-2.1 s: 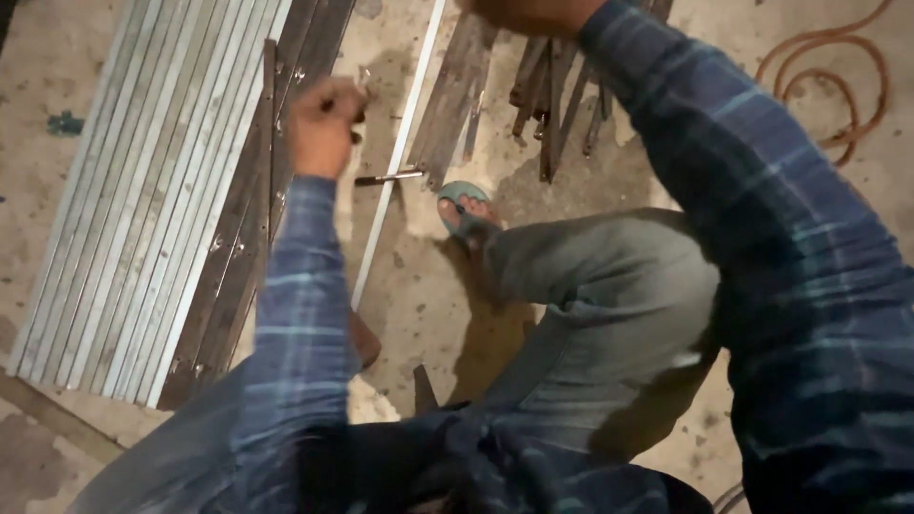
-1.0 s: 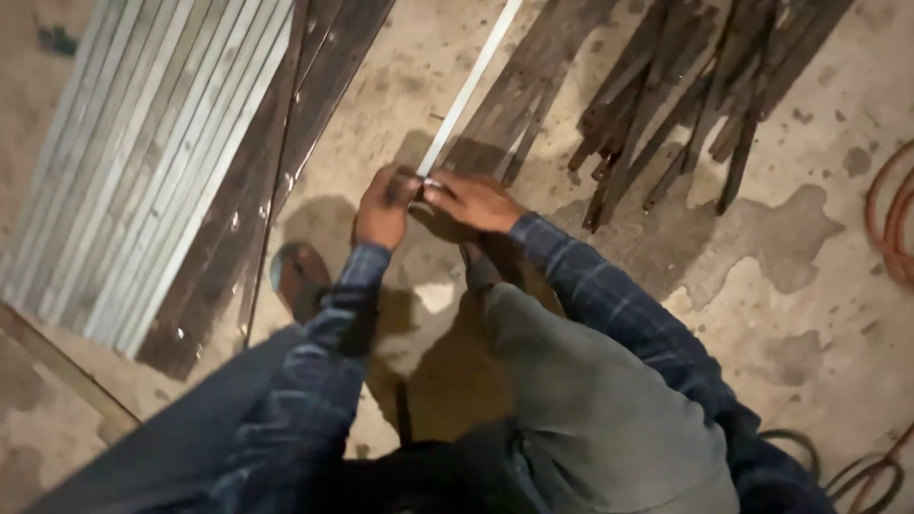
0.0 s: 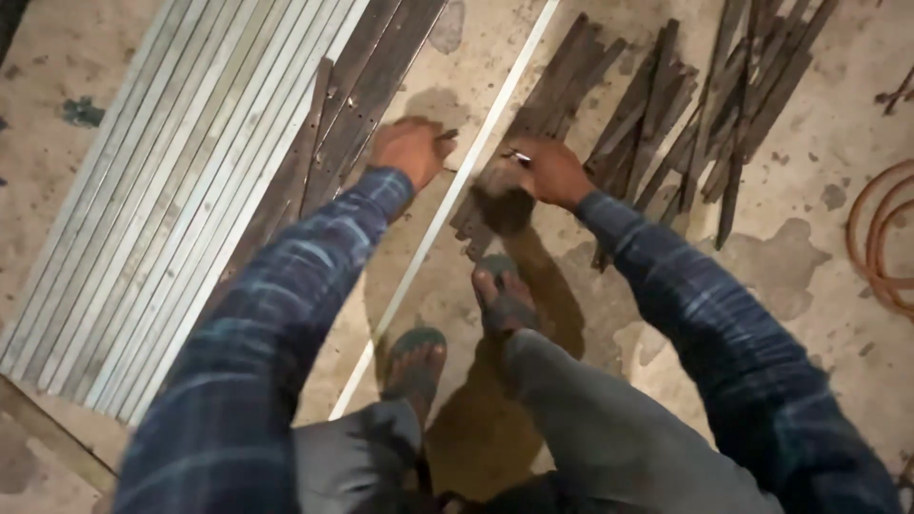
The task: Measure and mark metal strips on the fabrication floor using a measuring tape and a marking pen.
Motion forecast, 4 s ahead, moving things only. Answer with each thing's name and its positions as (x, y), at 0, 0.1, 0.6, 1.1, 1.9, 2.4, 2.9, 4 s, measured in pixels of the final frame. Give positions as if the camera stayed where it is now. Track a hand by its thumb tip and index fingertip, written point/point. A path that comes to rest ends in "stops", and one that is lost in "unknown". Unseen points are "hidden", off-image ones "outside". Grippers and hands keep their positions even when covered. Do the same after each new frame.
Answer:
measuring tape: hidden hidden hidden (380, 207) (395, 192) (432, 219) (424, 238) (408, 248)
marking pen: (520, 157) (528, 165) (449, 178) (422, 203) (454, 175) (474, 159) (472, 164) hidden
black pen cap: (447, 134) (430, 144) (431, 113) stops
left hand: (453, 147)/(437, 140) (440, 148)/(423, 142) (380, 212)/(369, 193) (396, 218)/(385, 179) (396, 214)/(394, 217) (433, 223)/(432, 233) (423, 242)/(419, 254) (412, 270)/(406, 270)
right hand: (501, 166)/(504, 152) (513, 171)/(516, 154) (442, 216)/(427, 208) (407, 218)/(406, 212) (531, 111)/(521, 110) (461, 151)/(458, 159) stops

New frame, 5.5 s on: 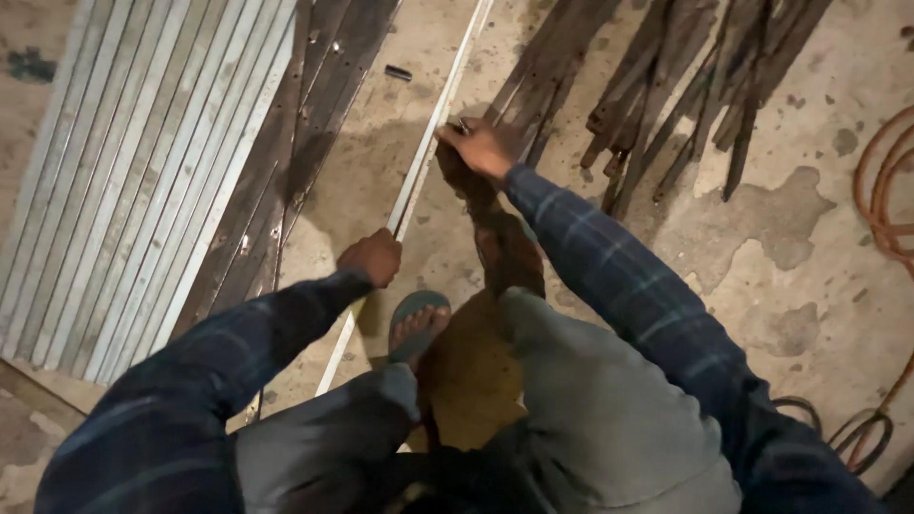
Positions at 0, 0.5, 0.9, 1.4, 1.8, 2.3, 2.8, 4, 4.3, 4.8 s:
measuring tape: (396, 237) (392, 261) (389, 268) (393, 272) (391, 272) (390, 272) (390, 271) (392, 218) (357, 171) (218, 264)
marking pen: (460, 127) (485, 182) (484, 182) (484, 183) (486, 181) (485, 180) (484, 180) (495, 170) (514, 138) (474, 160)
left hand: (398, 258)/(391, 258) (392, 266)/(390, 263) (392, 272)/(387, 265) (398, 273)/(394, 272) (394, 277)/(391, 267) (398, 266)/(393, 262) (394, 264)/(391, 258) (381, 250)/(378, 241) (348, 188)/(341, 181) (201, 280)/(193, 251)
right hand: (440, 132)/(450, 136) (469, 187)/(465, 176) (469, 189)/(467, 176) (468, 190)/(467, 178) (469, 188)/(468, 174) (469, 187)/(468, 174) (469, 186)/(467, 174) (479, 183)/(475, 163) (488, 157)/(486, 115) (454, 187)/(428, 139)

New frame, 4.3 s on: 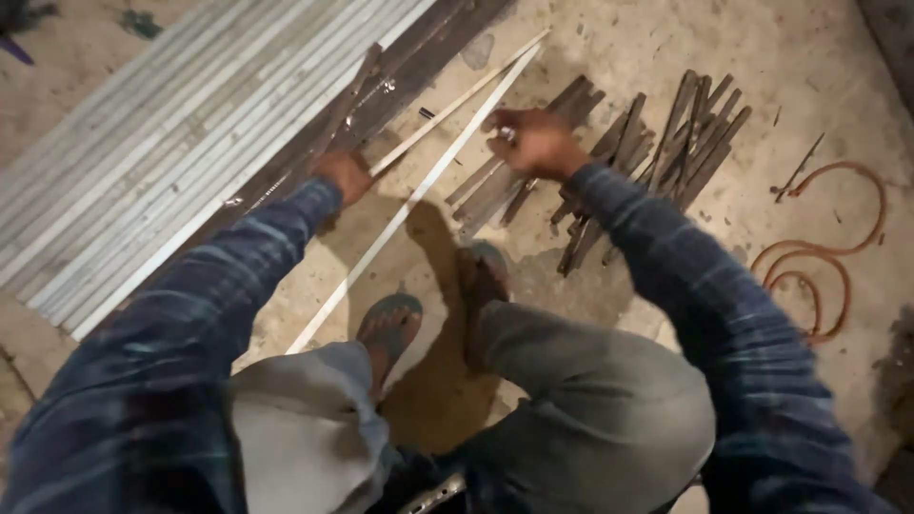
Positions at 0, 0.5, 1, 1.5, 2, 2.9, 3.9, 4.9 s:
measuring tape: (371, 173) (345, 103) (373, 116) (255, 116) (249, 73) (258, 108) (247, 137) (255, 138)
marking pen: (506, 134) (517, 54) (460, 92) (668, 35) hidden hidden hidden hidden
left hand: (362, 182)/(355, 180) (328, 112)/(318, 106) (345, 115)/(339, 101) (236, 134)/(235, 132) (234, 90)/(223, 98) (257, 116)/(237, 118) (250, 140)/(232, 142) (262, 145)/(232, 145)
right hand: (489, 140)/(488, 121) (501, 73)/(500, 36) (436, 109)/(436, 99) (644, 40)/(650, 26) (570, 53)/(577, 52) (543, 66)/(547, 75) (552, 111)/(557, 100) (580, 155)/(582, 148)

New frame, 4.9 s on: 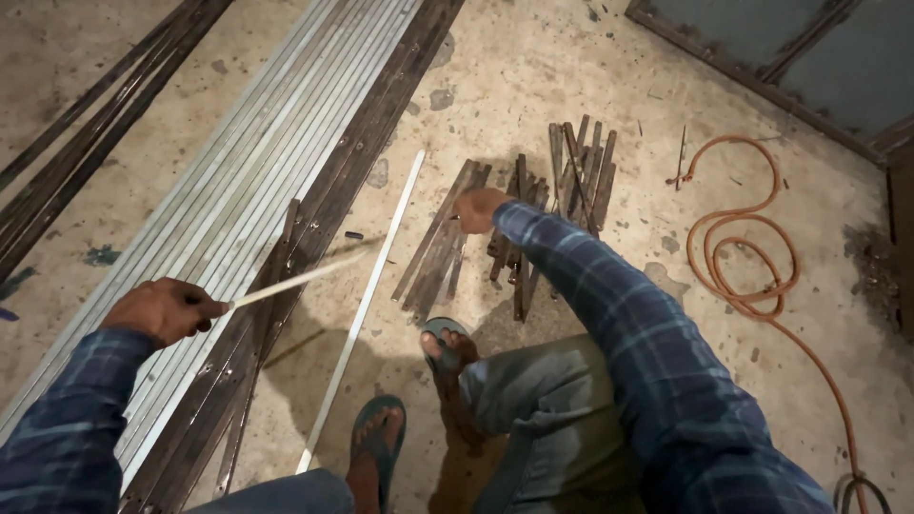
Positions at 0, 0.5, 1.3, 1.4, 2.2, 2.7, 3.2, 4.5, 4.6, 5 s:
measuring tape: (224, 307) (232, 309) (243, 304) (246, 302) (251, 300) (261, 297) (302, 312) (319, 336) stops
marking pen: hidden hidden (400, 236) (398, 233) (392, 236) (392, 235) (429, 233) (439, 272) (439, 272) (445, 277)
left hand: (230, 308)/(209, 320) (232, 309)/(223, 322) (246, 301)/(239, 315) (246, 302)/(240, 311) (253, 302)/(242, 312) (259, 303)/(255, 302) (316, 333)/(309, 306) (315, 341)/(312, 346) stops
right hand: (468, 228)/(471, 224) (409, 266)/(402, 249) (393, 260)/(386, 242) (392, 259)/(384, 238) (387, 262)/(380, 242) (393, 261)/(379, 244) (414, 256)/(421, 249) (441, 286)/(449, 288) stops

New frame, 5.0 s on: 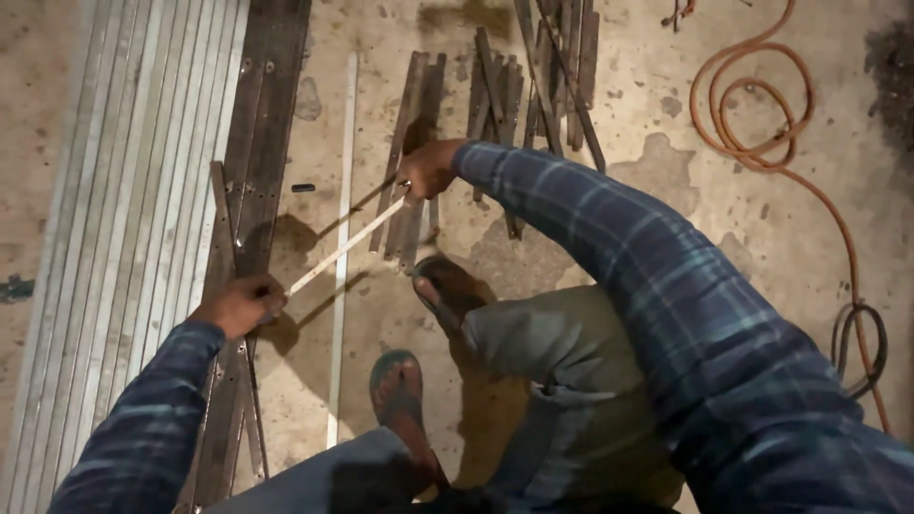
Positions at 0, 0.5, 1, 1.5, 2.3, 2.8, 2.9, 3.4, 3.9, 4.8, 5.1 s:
measuring tape: (283, 294) (272, 295) (271, 301) (260, 311) (256, 304) (253, 304) (254, 303) (251, 303) (251, 300) (234, 310) (246, 307)
left hand: (281, 298)/(280, 301) (272, 298)/(273, 301) (270, 300)/(270, 305) (256, 313)/(252, 307) (254, 307)/(252, 312) (254, 306)/(252, 315) (255, 304)/(252, 315) (251, 304)/(246, 309) (252, 303)/(250, 304) (214, 293)/(237, 297) (251, 301)/(249, 305)
right hand: (408, 205)/(421, 196) (403, 202)/(410, 196) (400, 206)/(408, 199) (370, 199)/(379, 194) (354, 182)/(357, 184) (357, 179)/(361, 184) (360, 178)/(365, 183) (360, 178)/(363, 182) (354, 182)/(358, 184) (344, 211)/(338, 195) (354, 210)/(348, 194)

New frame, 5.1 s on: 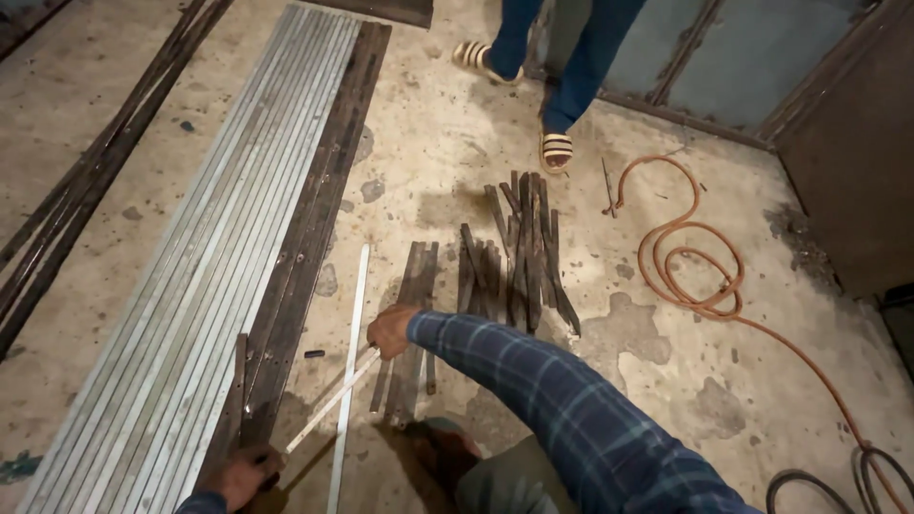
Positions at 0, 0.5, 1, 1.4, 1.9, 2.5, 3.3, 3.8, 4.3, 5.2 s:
measuring tape: (281, 454) (280, 446) (289, 445) (249, 436) (256, 439) outside (289, 468) (281, 486) (281, 485) (274, 499)
marking pen: hidden hidden hidden (400, 307) (377, 313) (374, 338) (371, 371) (374, 373) (377, 375) (392, 391)
left hand: (283, 457)/(278, 465) (285, 447)/(278, 457) (284, 460)/(284, 449) (245, 443)/(247, 431) (261, 454)/(257, 446) (271, 477)/(267, 492) (288, 473)/(292, 470) (288, 481)/(290, 479) (288, 487)/(285, 482) (279, 499)/(274, 502)
right hand: (385, 357)/(381, 347) (384, 345)/(381, 338) (393, 350)/(386, 338) (400, 322)/(386, 307) (379, 325)/(382, 321) (389, 414)/(378, 399) (359, 386)/(353, 377) (361, 387)/(358, 386) (362, 388)/(363, 389) (391, 401)/(384, 391)

